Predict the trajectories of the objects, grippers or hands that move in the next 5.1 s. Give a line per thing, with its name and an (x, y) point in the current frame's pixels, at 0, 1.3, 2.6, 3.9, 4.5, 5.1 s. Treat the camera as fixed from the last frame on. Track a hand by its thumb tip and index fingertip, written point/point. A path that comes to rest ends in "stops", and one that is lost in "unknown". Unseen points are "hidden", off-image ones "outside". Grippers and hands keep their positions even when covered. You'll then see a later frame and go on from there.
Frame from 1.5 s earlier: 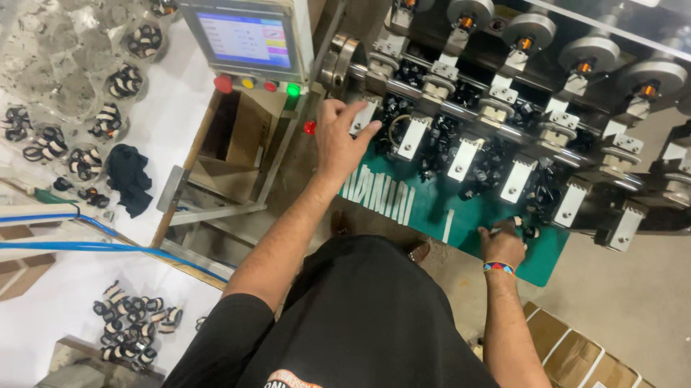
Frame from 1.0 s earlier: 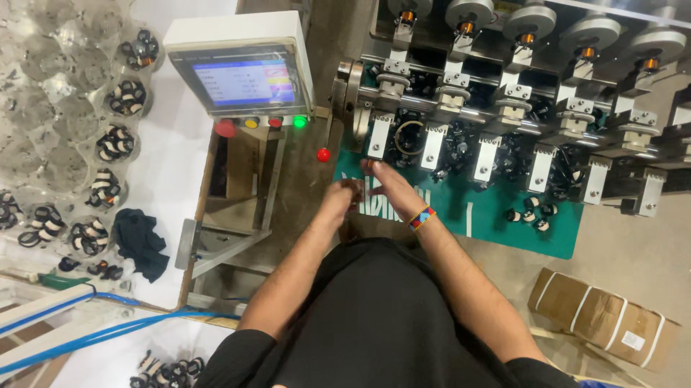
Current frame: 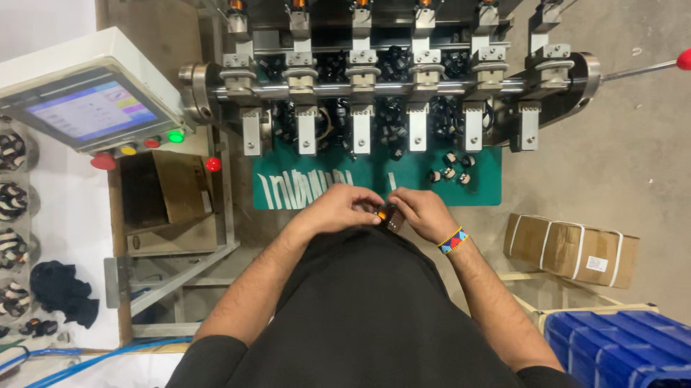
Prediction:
copper-wound bobbin: (383, 214) (356, 198) (377, 211) hidden hidden hidden
white tape strip: (393, 183) (366, 217) (379, 214) hidden hidden hidden
left hand: (374, 212)/(380, 196) (359, 208)/(360, 177) (377, 224)/(385, 191) (398, 158)/(356, 133) (393, 164)/(379, 140) (392, 154)/(384, 155)
right hand: (392, 199)/(390, 203) (366, 200)/(366, 184) (390, 207)/(389, 206) (458, 267)/(460, 266) (461, 281)/(460, 280) (457, 274)/(456, 273)

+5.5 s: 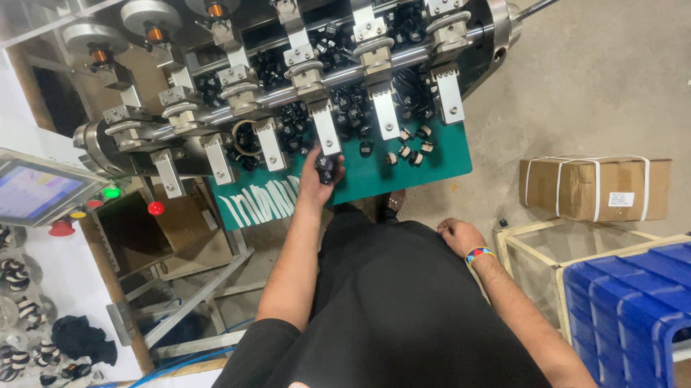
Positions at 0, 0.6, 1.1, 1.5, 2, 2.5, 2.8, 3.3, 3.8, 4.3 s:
handful of black bobbins: (326, 168) (342, 205) (334, 207) (352, 193) (367, 192) (364, 182) (367, 180) (354, 176) (348, 183) (328, 196)
black plastic bobbin: hidden hidden (334, 189) (407, 160) (451, 127) stops
black plastic bobbin: hidden hidden hidden hidden hidden hidden hidden (395, 149) (391, 135) (403, 130)
left hand: (317, 137)/(332, 135) (341, 174)/(363, 182) (337, 178)/(358, 188) (360, 179)/(368, 171) (371, 187)/(371, 175) (380, 183)/(374, 171) (387, 182)/(380, 166) (369, 171)/(365, 158) (361, 181)/(353, 163) (339, 181)/(331, 164)
right hand: (437, 226)/(436, 225) (355, 186)/(350, 171) (348, 192)/(351, 177) (415, 151)/(414, 150) (450, 120)/(442, 121) (448, 117)/(442, 119) (441, 129)/(425, 136) (398, 153)/(393, 148) (390, 139)/(383, 142) (357, 164)/(354, 158)

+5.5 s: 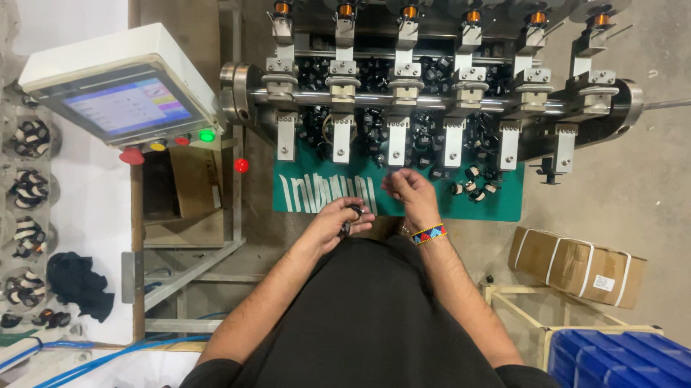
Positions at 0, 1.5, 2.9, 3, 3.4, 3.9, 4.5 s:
bunch of taped coils: (474, 185) (474, 185) (477, 185) (477, 184) (467, 187) (459, 187) (459, 183)
handful of black bobbins: (350, 220) (319, 199) hidden hidden hidden hidden hidden
left hand: (358, 210)/(364, 200) (320, 204)/(315, 187) (257, 250)/(248, 265) (255, 246)/(248, 262) (298, 232)/(292, 241) (314, 273)/(308, 291) (313, 285)/(309, 295)
right hand: (395, 173)/(390, 173) (335, 194)/(322, 198) (459, 180)/(492, 168) (449, 187)/(481, 164) (446, 190)/(456, 176) (445, 195)/(445, 177) (445, 169)/(444, 165)

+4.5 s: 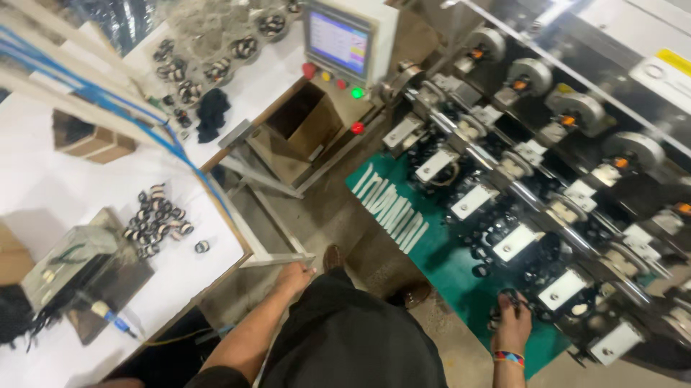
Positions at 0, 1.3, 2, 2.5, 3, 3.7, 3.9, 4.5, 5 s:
black cloth: (212, 112) (212, 112) (305, 183) (312, 220) (318, 221) (439, 289) (475, 313) (499, 305) (499, 305)
short lever with red knob: (357, 127) (357, 127) (357, 127) (357, 127) (357, 127) (357, 127) (357, 127) (357, 127) (371, 120)
left hand: (322, 267)/(311, 272) (219, 183)/(215, 168) (302, 185)/(299, 181) (306, 225)/(311, 205) (318, 187)/(328, 197) (458, 267)/(458, 277) (470, 295)/(475, 278) (356, 141)/(355, 145) (378, 108)/(378, 132)
right hand: (502, 289)/(505, 287) (247, 235)/(244, 214) (345, 238)/(345, 232) (315, 215)/(304, 217) (314, 242)/(319, 228) (446, 292)/(458, 280) (504, 324)/(510, 313) outside (606, 243)/(612, 242)

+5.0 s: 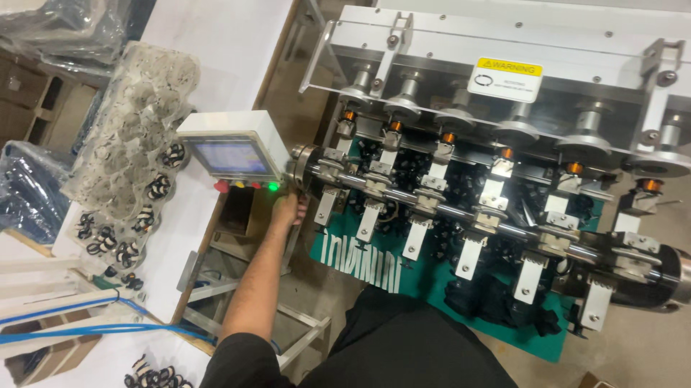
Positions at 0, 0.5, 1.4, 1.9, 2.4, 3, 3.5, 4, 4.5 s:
black cloth: (497, 302) (497, 302) (497, 302) (497, 302) (484, 293) (486, 293) (477, 317) (438, 278) (482, 368)
short lever with red knob: (290, 202) (294, 208) (297, 214) stops
steel shaft with six bobbin holders: (456, 212) (403, 199) (454, 216) stops
left hand: (295, 180)/(309, 196) (299, 190)/(310, 206) (270, 183)/(298, 180) (324, 240)/(332, 254) (362, 280)/(354, 288) (364, 294)/(360, 298) (352, 310)/(347, 317) (351, 300)/(348, 299) (448, 348)/(459, 341)
right hand: (543, 197)/(547, 192) (451, 178)/(458, 173) (609, 233)/(607, 224) (505, 301)/(532, 292) (487, 291)/(499, 283) (492, 291)/(503, 281) (471, 307)/(487, 299) (437, 279)/(447, 275) (425, 368)/(434, 340)

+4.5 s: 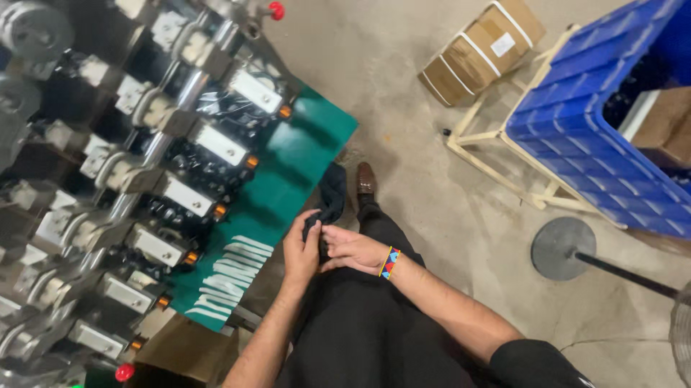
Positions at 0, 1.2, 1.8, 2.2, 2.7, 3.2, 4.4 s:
black cloth: (329, 199) hidden (274, 200) (315, 123) (275, 274) (231, 251) (213, 279)
small black bobbin: (446, 133) (443, 144) (422, 146) (400, 171) hidden hidden hidden
right hand: (328, 249)/(311, 229) (435, 147)/(440, 142) (411, 144)/(411, 144) (385, 169)/(389, 160) (245, 168)/(240, 155) (236, 237)/(226, 233) (214, 276)/(220, 283)

